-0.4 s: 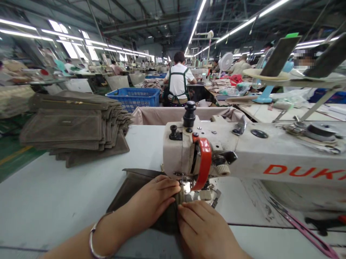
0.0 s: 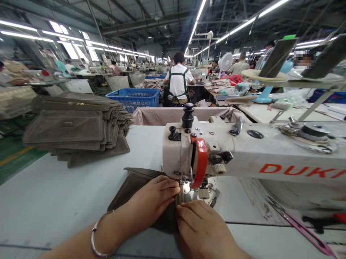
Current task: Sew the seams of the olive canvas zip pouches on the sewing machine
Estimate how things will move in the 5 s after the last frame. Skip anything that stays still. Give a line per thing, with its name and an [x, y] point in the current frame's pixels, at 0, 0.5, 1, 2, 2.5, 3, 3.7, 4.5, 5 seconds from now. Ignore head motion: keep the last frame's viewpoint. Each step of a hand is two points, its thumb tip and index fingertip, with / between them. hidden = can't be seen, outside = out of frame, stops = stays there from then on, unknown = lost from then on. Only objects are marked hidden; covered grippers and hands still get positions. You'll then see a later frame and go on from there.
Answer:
olive canvas zip pouch: [145, 194] [146, 194] [145, 195] [148, 183] [150, 182] [149, 183] [149, 180] [151, 174] [150, 174]
left hand: [174, 197]/[183, 192] [169, 218]/[182, 206] [168, 207]/[187, 199] [174, 203]/[186, 197] [176, 211]/[184, 212] [177, 209]/[184, 213] [177, 208]/[185, 203] [178, 200]/[183, 204] [177, 197]/[181, 200]
right hand: [180, 221]/[174, 220] [208, 200]/[201, 194] unknown

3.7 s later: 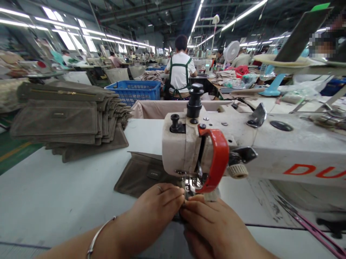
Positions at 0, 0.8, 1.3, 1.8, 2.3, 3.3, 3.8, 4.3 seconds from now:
olive canvas zip pouch: [149, 177] [151, 171] [150, 171] [149, 171] [150, 170] [153, 163] [152, 160] hidden
left hand: [179, 208]/[188, 202] [180, 199]/[185, 203] [179, 195]/[183, 199] [182, 194]/[186, 200] [180, 192]/[184, 199] [179, 187]/[181, 193] [179, 180]/[183, 180] unknown
right hand: [193, 228]/[178, 214] [193, 222]/[180, 205] [199, 216]/[184, 200] [202, 216]/[187, 204] [199, 216]/[184, 202] [196, 212]/[183, 193] [195, 207]/[184, 189] [195, 206]/[185, 198]

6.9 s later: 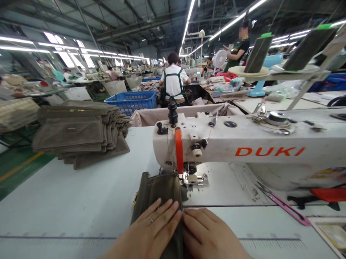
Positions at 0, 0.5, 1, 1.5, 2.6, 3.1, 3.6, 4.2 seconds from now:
olive canvas zip pouch: [159, 205] [160, 202] [158, 209] [158, 208] [158, 207] [157, 195] [160, 179] [158, 163]
left hand: [158, 238]/[188, 216] [159, 242]/[182, 215] outside/[178, 251] [172, 258]/[181, 256] [173, 257]/outside [171, 248]/[176, 246] [175, 208]/[179, 212] [175, 184]/[180, 186]

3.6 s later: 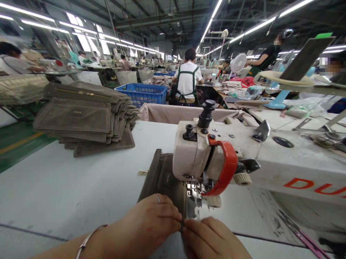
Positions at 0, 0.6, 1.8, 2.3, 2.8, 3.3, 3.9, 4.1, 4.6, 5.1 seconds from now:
olive canvas zip pouch: [165, 186] [164, 166] [147, 190] [150, 213] [153, 198] [154, 181] [158, 171] [158, 171] [154, 173] [152, 176]
left hand: [182, 229]/[186, 233] [182, 194]/[187, 198] [174, 226]/[182, 201] outside/[187, 235] [178, 234]/[191, 226] [182, 210]/[190, 201] [172, 196]/[179, 193] [172, 196]/[180, 195] [174, 195]/[184, 191] [179, 202]/[184, 203]
right hand: [194, 235]/[183, 230] [196, 214]/[185, 199] [198, 217]/[187, 213] [200, 228]/[190, 231] [202, 220]/[185, 212] [202, 216]/[185, 197] [203, 200]/[202, 208] [198, 206]/[194, 210] [198, 204]/[194, 209] [207, 208]/[198, 205]

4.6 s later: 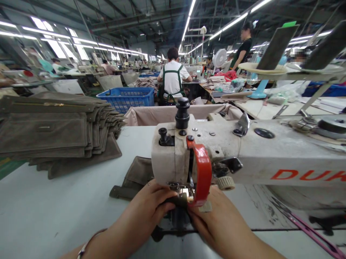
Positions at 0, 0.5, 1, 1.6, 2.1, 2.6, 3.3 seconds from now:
left hand: [168, 201]/[178, 196] [174, 208]/[180, 208] [181, 210]/[184, 210] [178, 197]/[184, 200] [174, 195]/[179, 197] [174, 193]/[179, 195] [173, 195]/[180, 198]
right hand: [193, 207]/[190, 212] [202, 210]/[193, 208] [190, 212]/[191, 224] [192, 206]/[181, 205] [191, 200]/[181, 199] [191, 198]/[182, 198] [191, 203]/[183, 206]

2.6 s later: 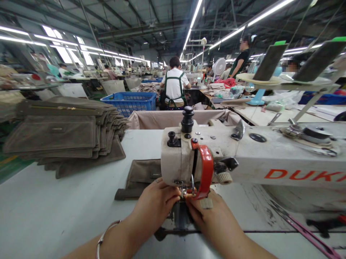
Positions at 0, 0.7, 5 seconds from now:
left hand: [176, 195]/[181, 197] [176, 197]/[182, 200] outside
right hand: [193, 200]/[184, 200] [193, 205]/[185, 208] outside

